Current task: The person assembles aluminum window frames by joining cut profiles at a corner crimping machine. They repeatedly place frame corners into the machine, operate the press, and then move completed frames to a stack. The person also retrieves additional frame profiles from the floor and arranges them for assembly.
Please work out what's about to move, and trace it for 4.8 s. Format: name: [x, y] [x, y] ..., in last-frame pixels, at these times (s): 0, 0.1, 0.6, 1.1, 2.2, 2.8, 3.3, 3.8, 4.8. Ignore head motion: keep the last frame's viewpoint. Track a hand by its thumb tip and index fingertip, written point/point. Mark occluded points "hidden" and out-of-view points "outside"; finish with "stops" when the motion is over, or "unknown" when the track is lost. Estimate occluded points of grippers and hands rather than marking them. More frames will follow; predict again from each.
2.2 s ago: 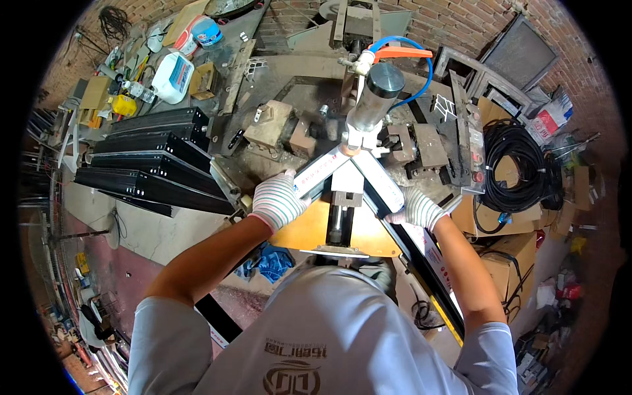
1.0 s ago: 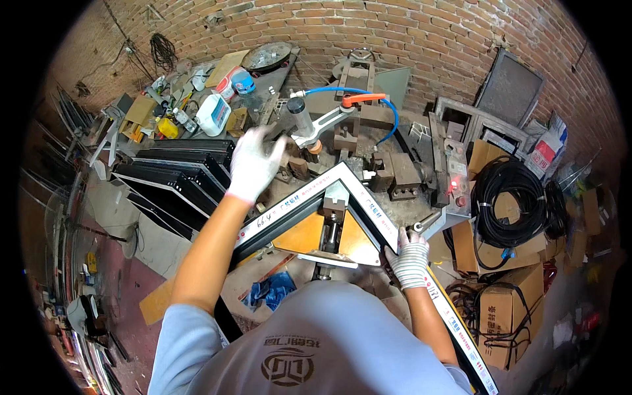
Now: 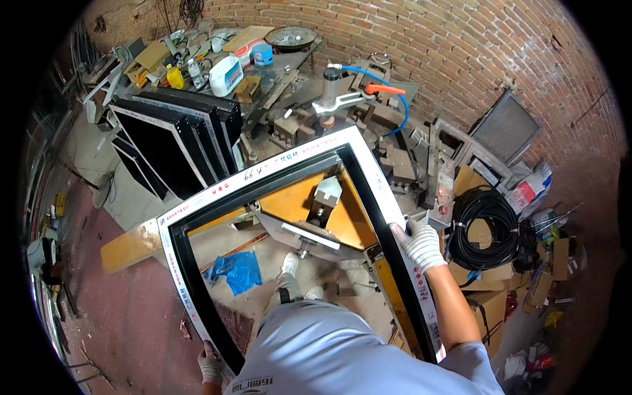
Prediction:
black aluminum window frame with white printed film: [276, 173] [282, 168] [338, 153] [345, 162] [358, 190] [279, 191] [340, 165] stops
left hand: [204, 340]/[212, 349] [204, 338]/[214, 347] [187, 287]/[192, 302] [225, 209]/[212, 213] [188, 240]/[180, 198] [170, 248]/[164, 208] [261, 212]/[263, 179] [332, 175]/[315, 165] [334, 174]/[318, 165]
right hand: [392, 226]/[408, 227] [404, 231]/[419, 236] [451, 303]/[449, 318] [389, 373]/[373, 383] [376, 361]/[371, 373] [412, 341]/[400, 354] [397, 284]/[422, 277] [342, 180]/[361, 184] [343, 178]/[361, 183]

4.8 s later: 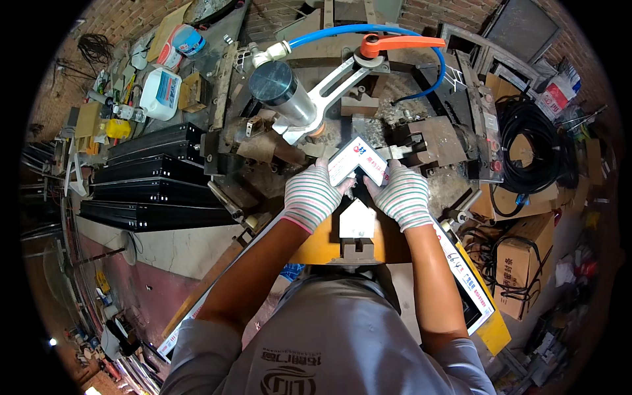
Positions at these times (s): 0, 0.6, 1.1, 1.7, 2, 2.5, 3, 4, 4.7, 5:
black aluminum window frame with white printed film: [355, 158] [360, 157] [358, 157] [372, 169] [365, 173] [378, 180] [328, 188] [375, 177] [377, 174] [385, 173]
pneumatic clamp cylinder on swivel arm: [285, 98] [285, 98] [292, 106] [389, 137] [386, 132] stops
left hand: [351, 183]/[325, 173] [353, 179]/[325, 166] [315, 126]/[293, 83] [380, 153]/[365, 109] [327, 207]/[301, 171] [323, 207]/[300, 192] [317, 211]/[300, 187] [313, 205]/[300, 173] [319, 204]/[302, 182] [322, 204]/[308, 179]
right hand: [366, 183]/[391, 175] [388, 195]/[411, 173] [397, 208]/[418, 189] [398, 210]/[418, 187] [396, 216]/[419, 194] [396, 216]/[419, 199] [397, 217]/[417, 199] [394, 214]/[413, 197] [396, 213]/[413, 192] [398, 210]/[415, 186]

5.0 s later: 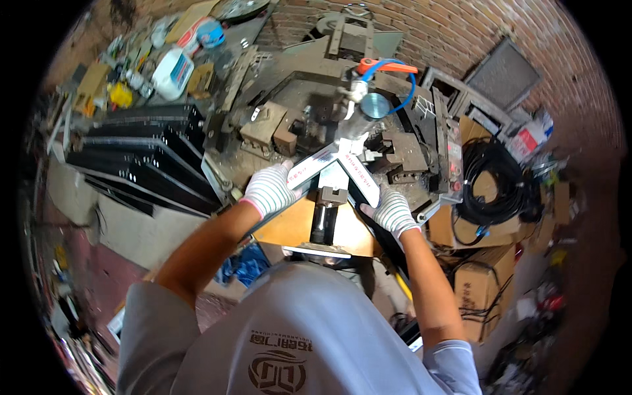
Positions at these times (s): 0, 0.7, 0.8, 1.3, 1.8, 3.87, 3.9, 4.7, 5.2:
black aluminum window frame with white printed film: [355, 173] [325, 164] [323, 166] [322, 165] [326, 165] [203, 255] [191, 262] [140, 300] [183, 244]
left hand: [299, 190]/[290, 168] [300, 191]/[291, 171] [300, 190]/[290, 170] [301, 191]/[291, 175] [303, 192]/[290, 172] [164, 259]/[149, 255] [160, 274]/[145, 272] [160, 378]/[162, 385] [121, 330]/[118, 327]
right hand: [363, 207]/[380, 191] [367, 209]/[384, 190] [369, 209]/[385, 192] [369, 205]/[382, 189] [368, 208]/[383, 193] [375, 201]/[389, 187] [379, 202]/[393, 188] [409, 214]/[433, 188] [493, 310]/[503, 301]

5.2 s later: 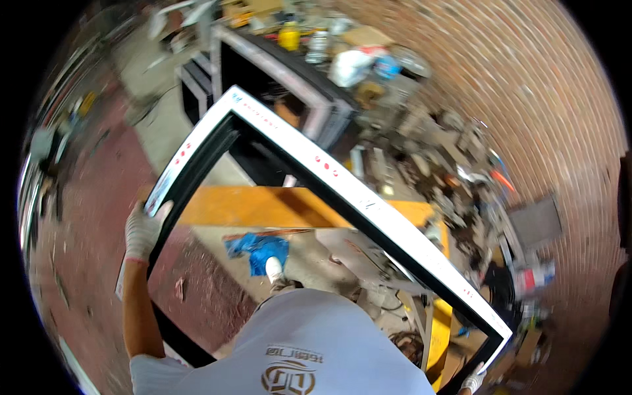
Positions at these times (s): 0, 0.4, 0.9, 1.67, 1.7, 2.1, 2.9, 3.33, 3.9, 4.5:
black aluminum window frame with white printed film: [341, 193] [417, 224] [463, 238] [453, 242] [451, 253] [428, 332] [427, 336] [445, 277] [441, 214] [440, 214]
left hand: [170, 203]/[159, 198] [319, 201]/[282, 180] [395, 214]/[369, 193] [393, 218]/[378, 200] [396, 222]/[384, 204] [309, 208]/[335, 170] [307, 206]/[333, 167] [367, 228]/[381, 189] [432, 219]/[423, 202] [431, 221]/[420, 202]
right hand: [476, 367]/[482, 367] outside outside outside outside outside outside outside [437, 233]/[449, 233] [437, 228]/[445, 235]

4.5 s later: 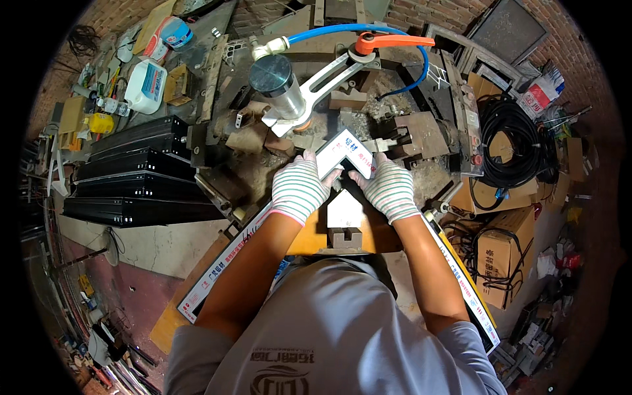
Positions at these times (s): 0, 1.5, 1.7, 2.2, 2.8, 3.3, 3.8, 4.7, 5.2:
black aluminum window frame with white printed film: [345, 148] [352, 157] [355, 160] [365, 169] [347, 158] [327, 170] [321, 171] [342, 156] [340, 156]
pneumatic clamp cylinder on swivel arm: [279, 89] [332, 120] [361, 120] [373, 127] [372, 117] stops
left hand: [336, 173]/[305, 157] [325, 137]/[315, 103] [348, 142]/[334, 108] [360, 143]/[343, 114] [305, 196]/[283, 170] [309, 200]/[288, 190] [308, 197]/[289, 185] [312, 196]/[296, 181] [312, 195]/[295, 181]
right hand: [350, 176]/[377, 166] [375, 194]/[395, 182] [375, 194]/[398, 181] [376, 196]/[398, 178] [379, 210]/[396, 181] [385, 210]/[403, 191] [385, 208]/[403, 192] [393, 206]/[403, 182] [386, 206]/[401, 185]

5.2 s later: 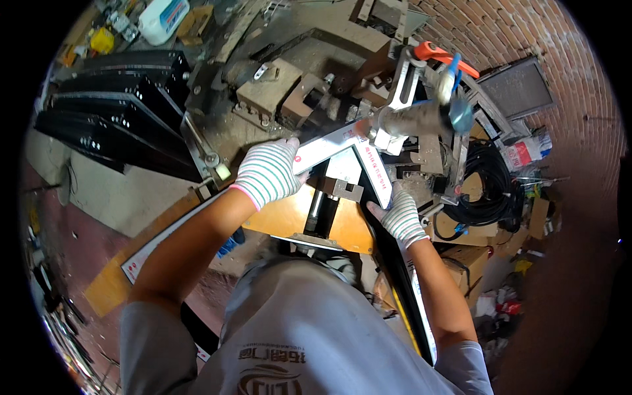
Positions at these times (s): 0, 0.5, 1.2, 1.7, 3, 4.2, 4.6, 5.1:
black aluminum window frame with white printed film: [341, 143] [358, 160] [357, 164] [356, 162] [358, 161] [195, 231] [149, 271] [147, 292]
pneumatic clamp cylinder on swivel arm: [430, 119] [430, 119] [430, 119] [430, 119] [391, 97] [325, 39] stops
left hand: [304, 173]/[289, 154] [300, 170]/[284, 150] [296, 169]/[283, 145] [298, 170]/[282, 151] [406, 130]/[400, 83] [222, 355]/[205, 358] [217, 351]/[214, 351] [208, 360]/[218, 352]
right hand: [369, 205]/[386, 189] [366, 203]/[382, 190] [367, 202]/[380, 193] [366, 202]/[380, 193] [366, 196]/[380, 183] [374, 192]/[389, 168] [391, 224]/[403, 200] [428, 282]/[424, 270]

